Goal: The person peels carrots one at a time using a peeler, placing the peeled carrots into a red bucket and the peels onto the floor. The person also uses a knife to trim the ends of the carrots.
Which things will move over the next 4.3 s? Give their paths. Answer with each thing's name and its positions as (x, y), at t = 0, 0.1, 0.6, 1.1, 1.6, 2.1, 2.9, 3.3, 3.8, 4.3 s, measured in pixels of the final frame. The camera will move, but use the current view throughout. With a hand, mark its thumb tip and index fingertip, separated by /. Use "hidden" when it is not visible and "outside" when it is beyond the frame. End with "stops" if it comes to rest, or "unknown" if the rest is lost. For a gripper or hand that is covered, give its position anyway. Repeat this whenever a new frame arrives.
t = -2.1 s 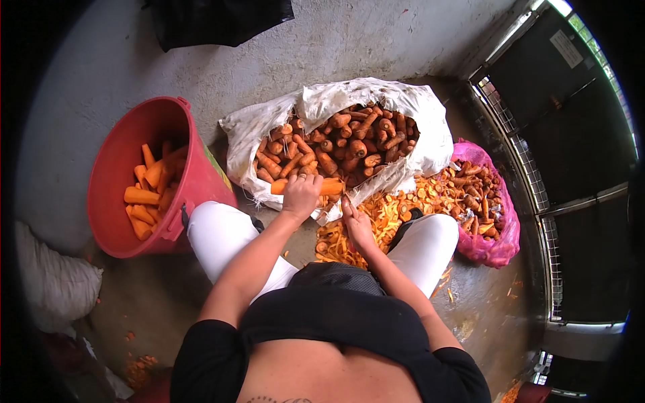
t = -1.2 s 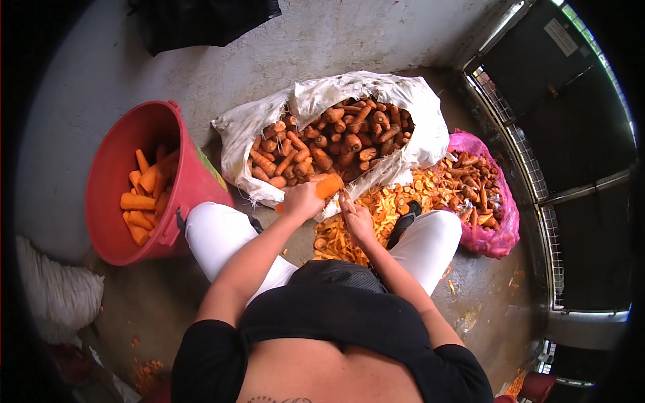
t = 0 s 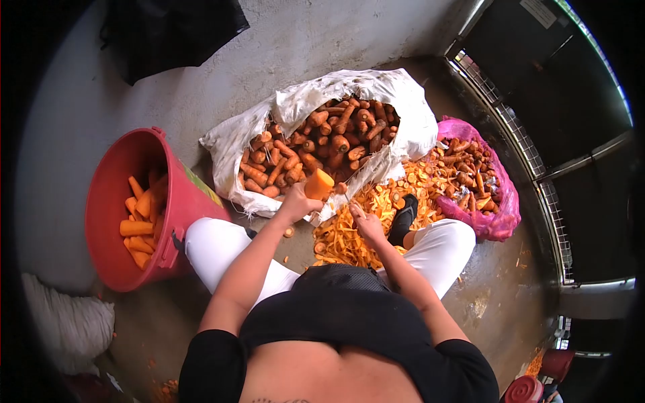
long peeled carrot: (312, 190) (311, 185) (303, 193) (301, 191) (301, 190) (304, 192) (305, 199) (310, 205) (308, 209) (315, 208)
loop-handled peeler: (357, 211) (364, 211) (361, 207) (342, 205) (334, 206) (337, 206) (356, 209) (367, 208) (358, 217) (354, 224)
red-handled knife: (349, 201) (359, 204) (353, 199) (336, 195) (328, 195) (331, 194) (347, 202) (359, 201) (344, 205) (339, 211)
left hand: (321, 204)/(321, 196) (321, 196)/(318, 188) (308, 196)/(305, 178) (305, 193)/(304, 178) (306, 191)/(302, 180) (305, 194)/(303, 182) (319, 210)/(316, 204) (325, 199)/(322, 195) (324, 218)/(325, 207) (323, 222)/(330, 210)
right hand: (354, 209)/(358, 225) (360, 206)/(359, 223) (353, 204)/(352, 218) (335, 207)/(335, 210) (329, 205)/(331, 207) (334, 205)/(338, 211) (354, 208)/(361, 217) (362, 203)/(359, 225) (348, 213)/(349, 211) (348, 222)/(353, 216)

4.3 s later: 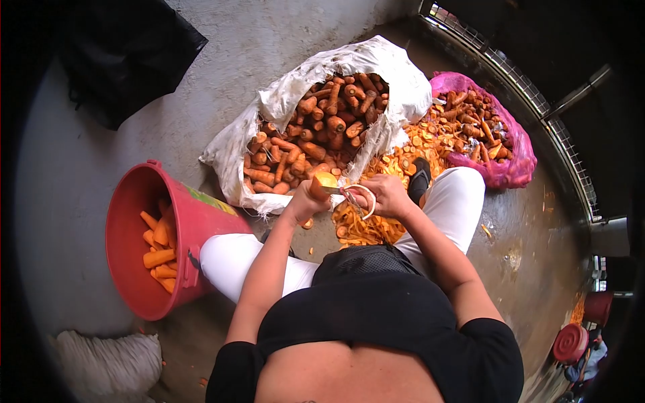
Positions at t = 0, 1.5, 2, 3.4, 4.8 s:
long peeled carrot: (319, 193) (324, 203) (324, 195) (219, 181) (175, 270)
loop-handled peeler: (360, 200) (361, 197) (380, 175) (364, 150) (343, 138)
red-handled knife: (342, 191) (347, 190) (368, 158) (357, 147) hidden
left hand: (330, 206)/(334, 192) (334, 216)/(340, 198) (325, 184)/(327, 182) (186, 177)/(203, 169) (287, 143)/(280, 137)
right hand: (352, 200)/(358, 193) (356, 197)/(359, 187) (373, 153)/(375, 174) (358, 156)/(366, 160) (340, 144)/(349, 144)

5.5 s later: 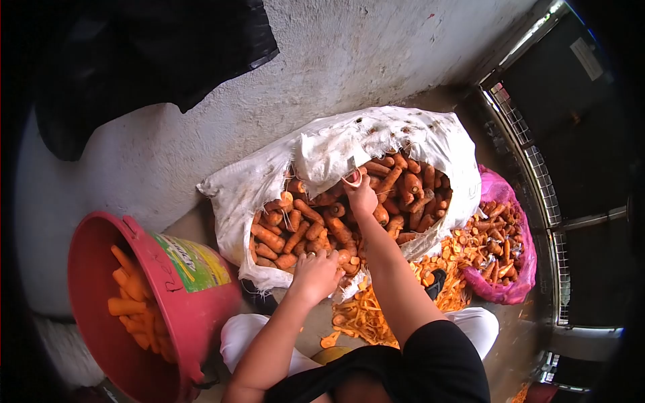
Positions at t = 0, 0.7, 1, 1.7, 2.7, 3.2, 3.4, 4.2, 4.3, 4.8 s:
short thick carrot: hidden (361, 181) (366, 179) (367, 251) (374, 277) (374, 277) (375, 278) (376, 281) (377, 282) (383, 295)
loop-handled peeler: (352, 178) (343, 181) (384, 172) (438, 280) (413, 300) (411, 302) (409, 301) (405, 295) (403, 295) (408, 309)
red-handled knife: hidden hidden hidden (435, 269) (403, 290) (400, 293) (399, 291) (399, 283) (398, 283) (401, 301)
left hand: (343, 272)/(333, 257) (344, 276)/(334, 259) (338, 258)/(324, 246) (388, 268)/(368, 236) (375, 296)/(367, 263) (372, 294)/(367, 264) (373, 294)/(368, 266) (370, 289)/(372, 273) (370, 288)/(372, 275) (381, 305)/(376, 289)
right hand: (345, 186)/(362, 181) (351, 179)/(357, 174) (372, 174)/(375, 177) (431, 279)/(423, 272) (406, 299)/(398, 312) (406, 302)/(397, 316) (403, 300)/(395, 314) (403, 294)/(387, 296) (400, 294)/(387, 295) (404, 305)/(399, 325)

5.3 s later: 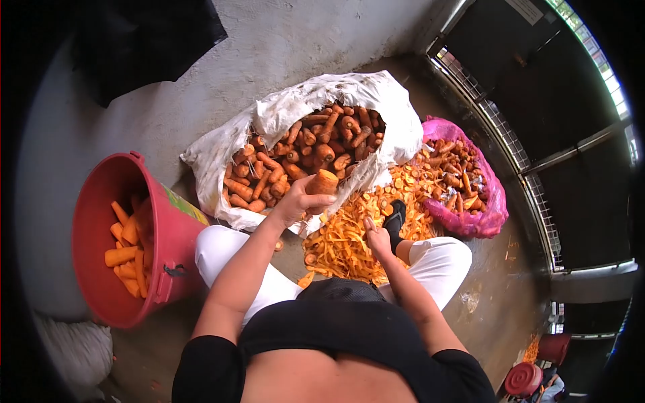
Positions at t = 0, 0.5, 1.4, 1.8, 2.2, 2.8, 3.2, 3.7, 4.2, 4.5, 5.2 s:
short thick carrot: (321, 189) (308, 199) (302, 220) (302, 227) (303, 227) (305, 228) (310, 235) (310, 229) (311, 237) (309, 226) (309, 233)
loop-handled peeler: (370, 227) (373, 203) (333, 219) (312, 239) (305, 245) (312, 237) (362, 184) (313, 235) (349, 194) (337, 207) (331, 201)
red-handled knife: hidden hidden hidden hidden hidden hidden (354, 210) (349, 211) (343, 212) stops
left hand: (332, 200)/(330, 190) (322, 212)/(318, 192) (288, 199)/(307, 203) (296, 207)/(310, 211) (299, 210)/(310, 215) (302, 207)/(316, 212) (306, 215)/(323, 223) (300, 208)/(314, 215) (309, 217)/(324, 225) (303, 205)/(321, 214) (308, 215)/(320, 224)
right hand: (364, 224)/(365, 237) (370, 202)/(372, 212) (337, 201)/(344, 215) (313, 211)/(329, 224) (308, 214)/(324, 226) (312, 208)/(323, 216) (371, 166)/(376, 180) (318, 204)/(329, 216) (355, 182)/(363, 195) (351, 192)/(351, 207) (342, 182)/(350, 198)

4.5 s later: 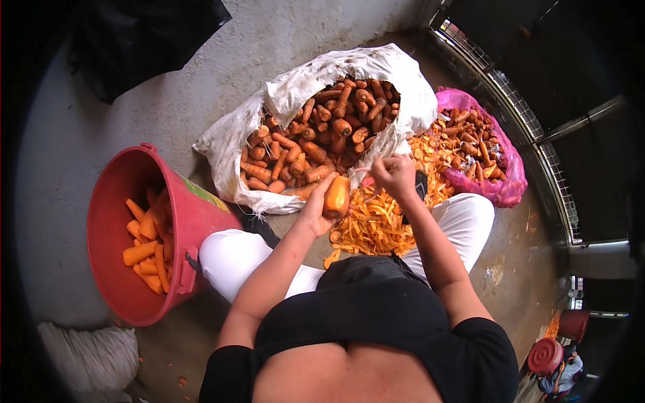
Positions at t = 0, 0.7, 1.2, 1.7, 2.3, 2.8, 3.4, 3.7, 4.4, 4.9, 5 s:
loop-handled peeler: (364, 174) (357, 170) (345, 203) (358, 165) (344, 208) (387, 161) (344, 211) (348, 170) (345, 209) (374, 166) (367, 179)
right hand: (377, 158)/(377, 175) (367, 149)/(375, 165) (354, 171)/(364, 186) (371, 144)/(380, 160) (351, 176)/(364, 191) (397, 147)/(399, 163) (348, 179)/(361, 192) (360, 152)/(366, 168) (350, 180)/(362, 193) (386, 151)/(386, 167) (375, 160)/(377, 177)

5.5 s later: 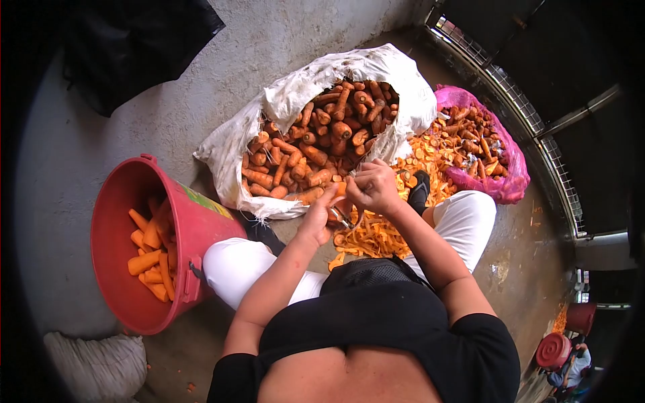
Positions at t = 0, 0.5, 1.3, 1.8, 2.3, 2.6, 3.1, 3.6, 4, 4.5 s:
loop-handled peeler: (346, 212) (369, 183) (385, 161) (347, 214) (385, 160) (345, 202) (378, 163) (346, 209) (365, 170) (349, 207)
red-handled knife: (370, 185) (371, 185) (376, 180) (377, 180) (377, 180) (378, 180) (379, 180) (377, 180) (376, 180) (401, 167)
right hand: (349, 179)/(361, 193) (378, 162)/(376, 180) (394, 146)/(397, 162) (351, 182)/(365, 193) (394, 146)/(396, 163) (352, 178)/(363, 191) (385, 145)/(391, 159) (353, 180)/(364, 191) (372, 150)/(382, 164) (355, 178)/(369, 190)

